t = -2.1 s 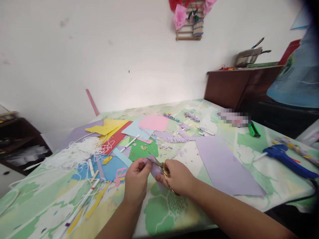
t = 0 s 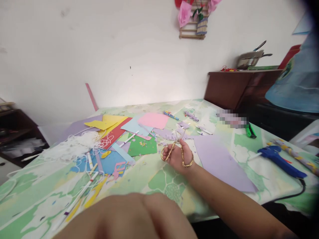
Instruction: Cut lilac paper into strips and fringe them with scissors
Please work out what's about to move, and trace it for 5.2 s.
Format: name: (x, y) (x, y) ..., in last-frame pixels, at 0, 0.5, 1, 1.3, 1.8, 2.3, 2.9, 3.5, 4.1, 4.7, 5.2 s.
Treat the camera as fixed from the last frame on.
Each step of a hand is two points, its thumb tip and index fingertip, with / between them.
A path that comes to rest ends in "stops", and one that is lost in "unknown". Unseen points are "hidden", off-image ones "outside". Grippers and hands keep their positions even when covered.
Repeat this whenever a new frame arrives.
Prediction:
gold-handled scissors: (177, 143) (173, 147) (175, 144) (176, 147) (175, 148) (188, 141) (170, 152) (170, 155) (169, 157) (169, 159) (170, 160)
lilac paper strip: hidden hidden hidden (158, 161) (160, 170) (166, 150) (161, 173) (154, 169) (157, 173) (159, 173) (156, 178)
right hand: (179, 140)/(172, 149) (175, 144)/(168, 156) (175, 145)/(169, 154) (164, 157)/(168, 155) (165, 156)/(168, 154) (175, 144)/(178, 145) (167, 157)/(171, 158) (168, 163)/(176, 160) (168, 165)/(175, 160) (167, 169)/(175, 164) (168, 171)/(176, 166)

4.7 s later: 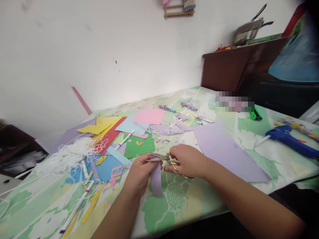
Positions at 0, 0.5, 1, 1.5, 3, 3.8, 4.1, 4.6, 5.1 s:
lilac paper strip: (156, 176) (153, 183) (152, 187) (151, 186) (149, 177) (152, 177) (153, 178) (153, 178) (152, 175)
left hand: (160, 159)/(162, 161) (159, 160)/(161, 162) (158, 161)/(161, 161) (159, 163)/(159, 165) (155, 157)/(156, 161) (159, 161)/(161, 167) (159, 165)/(161, 171) stops
right hand: (165, 169)/(174, 161) (166, 172)/(176, 164) (167, 174)/(177, 165) (168, 175)/(179, 166) (170, 169)/(179, 162) (167, 175)/(177, 167) (169, 177)/(180, 167) (170, 176)/(182, 166) (170, 175)/(182, 164)

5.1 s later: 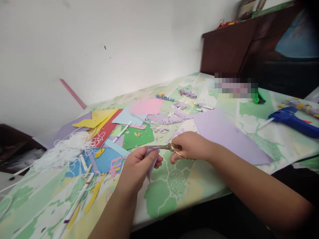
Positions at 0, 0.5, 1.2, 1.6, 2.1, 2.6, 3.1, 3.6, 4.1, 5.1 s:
left hand: (158, 151)/(160, 158) (155, 149)/(157, 152) (157, 151)/(158, 155) (157, 152)/(158, 154) (157, 150)/(159, 154) (157, 150)/(160, 152) (157, 150)/(159, 153) (158, 152)/(160, 158) stops

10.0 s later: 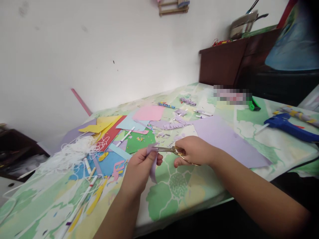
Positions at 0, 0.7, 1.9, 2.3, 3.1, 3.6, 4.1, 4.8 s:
lilac paper strip: (153, 165) (153, 169) (150, 173) (150, 172) (149, 172) (148, 175) (147, 175) (151, 172)
left hand: (156, 151)/(159, 157) (160, 154)/(161, 159) (158, 154)/(159, 160) (157, 155)/(160, 160) (156, 156)/(157, 164) (156, 156)/(155, 166) (155, 153)/(157, 161) (157, 152)/(159, 160)
right hand: (173, 166)/(183, 155) (174, 169)/(184, 158) stops

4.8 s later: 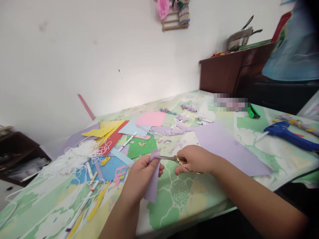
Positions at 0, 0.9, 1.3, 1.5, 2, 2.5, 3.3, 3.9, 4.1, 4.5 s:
lilac paper strip: (153, 176) (152, 178) (153, 175) (153, 174) (153, 173) (156, 172) (154, 172) (155, 171) (152, 168) (156, 167)
left hand: (159, 157)/(161, 164) (160, 159)/(161, 164) (160, 158)/(162, 165) (160, 158)/(162, 165) (159, 157)/(161, 164) (162, 158)/(164, 165) (162, 156)/(163, 163) (161, 155)/(163, 162) (156, 153)/(159, 157) (160, 154)/(163, 160)

